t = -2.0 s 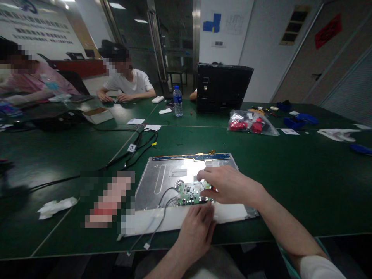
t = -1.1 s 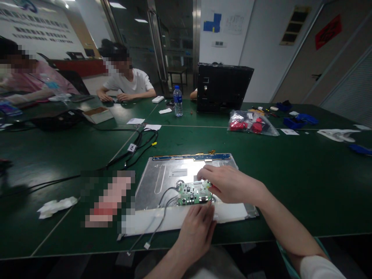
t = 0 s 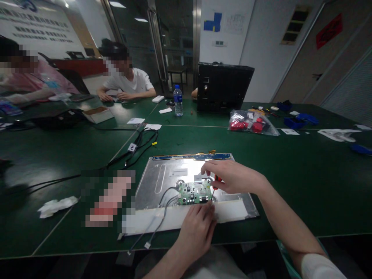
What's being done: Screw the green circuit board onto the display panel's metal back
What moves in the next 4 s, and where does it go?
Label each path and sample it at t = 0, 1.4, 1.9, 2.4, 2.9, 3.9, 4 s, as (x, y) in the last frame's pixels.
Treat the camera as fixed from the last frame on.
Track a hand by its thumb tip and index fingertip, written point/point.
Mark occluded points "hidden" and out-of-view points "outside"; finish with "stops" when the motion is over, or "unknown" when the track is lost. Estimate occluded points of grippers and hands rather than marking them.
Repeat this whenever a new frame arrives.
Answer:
right hand: (215, 182)/(202, 177) (206, 182)/(209, 171) (214, 184)/(205, 176) (207, 175)/(215, 172) (211, 181)/(213, 171) (211, 172)/(216, 174) (211, 173)/(214, 174)

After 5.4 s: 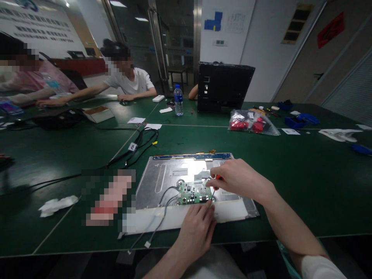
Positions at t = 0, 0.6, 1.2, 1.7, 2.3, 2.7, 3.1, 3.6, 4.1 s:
right hand: (207, 183)/(217, 183) (209, 186)/(214, 178) (209, 185)/(213, 176) (211, 187)/(212, 176) (211, 185)/(213, 178) (212, 186)/(215, 179) (214, 185)/(213, 180) (220, 186)/(214, 182) (212, 186)/(215, 180)

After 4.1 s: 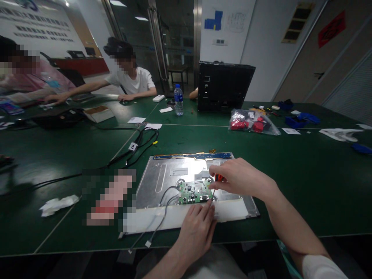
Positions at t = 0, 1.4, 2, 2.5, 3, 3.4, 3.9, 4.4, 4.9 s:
orange-handled screwdriver: (217, 182) (218, 184) (251, 171) (220, 198) (222, 203) (221, 202) (237, 198) (271, 185) (268, 171)
metal-backed display panel with green circuit board: (192, 191) (192, 191) (192, 191) (190, 189) (191, 190) (192, 190) (211, 186) (240, 181) (253, 178)
left hand: (213, 221)/(216, 209) (213, 221)/(216, 208) (182, 212)/(188, 202) (163, 192)/(159, 185) (161, 192)/(159, 185) (156, 188)/(156, 183) (177, 189)/(178, 183) (210, 202)/(210, 181) (226, 198)/(223, 178)
right hand: (212, 185)/(216, 179) (224, 183)/(217, 183) (240, 169)/(244, 174) (214, 197)/(213, 194) (216, 201)/(214, 198) (215, 201)/(214, 198) (234, 196)/(231, 195) (266, 184)/(266, 186) (263, 171)/(263, 173)

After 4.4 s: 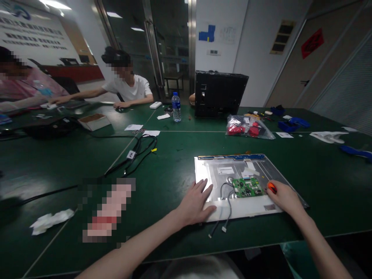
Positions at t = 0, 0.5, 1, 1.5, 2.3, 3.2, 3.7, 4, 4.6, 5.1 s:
orange-handled screwdriver: (272, 188) (268, 174) (269, 172) (257, 171) (280, 183) (273, 201) (269, 176) (287, 171) (288, 171) (277, 170)
metal-backed display panel with green circuit board: (242, 185) (255, 182) (262, 180) (267, 178) (272, 177) (282, 174) (300, 170) (316, 166) (316, 166) (306, 166)
left hand: (214, 208)/(213, 186) (230, 204)/(225, 183) (243, 200)/(235, 180) (253, 197)/(244, 179) (259, 195)/(249, 177) (252, 176)/(255, 173) (253, 210)/(253, 202) (255, 220)/(254, 212) stops
right hand: (267, 187)/(267, 190) (263, 174)/(264, 176) (262, 171)/(262, 173) (252, 174)/(253, 173) (276, 185)/(274, 186) (248, 182)/(248, 181) (269, 176)/(271, 179) (286, 173)/(286, 171) (290, 172)/(293, 173) (280, 171)/(280, 172)

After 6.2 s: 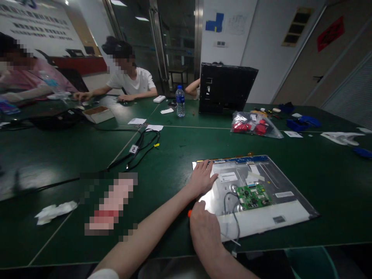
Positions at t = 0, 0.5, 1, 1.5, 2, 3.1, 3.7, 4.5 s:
orange-handled screwdriver: (191, 214) (230, 197) (258, 196) (253, 202) (245, 176) (225, 165) (217, 161) (217, 162)
metal-backed display panel with green circuit board: (247, 194) (217, 192) (202, 190) (196, 193) stops
left hand: (217, 173)/(213, 163) (189, 173)/(190, 163) (176, 169)/(180, 163) (178, 175)/(179, 172) (183, 178)/(182, 181) (181, 172)/(180, 177) (175, 186)/(175, 188) (183, 181)/(183, 184)
right hand: (202, 211)/(197, 210) (230, 198)/(229, 196) (253, 192)/(255, 191) (249, 199)/(249, 195) (249, 157)/(233, 159) (230, 152)/(221, 162) (222, 146)/(214, 158) (222, 147)/(215, 157)

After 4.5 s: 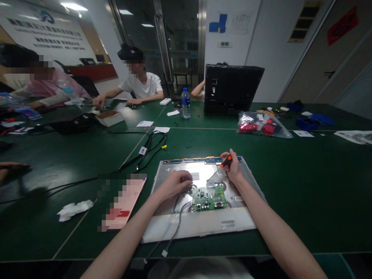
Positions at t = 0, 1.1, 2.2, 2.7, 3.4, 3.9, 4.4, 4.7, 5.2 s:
orange-handled screwdriver: (225, 163) (223, 158) (213, 155) (199, 157) (192, 169) (194, 167) stops
left hand: (191, 182)/(191, 185) (194, 187)/(194, 189) stops
right hand: (230, 148)/(222, 158) (215, 157)/(217, 156) (205, 156)/(208, 154) (194, 165)/(195, 153) (191, 177)/(188, 167) (193, 174)/(190, 166) stops

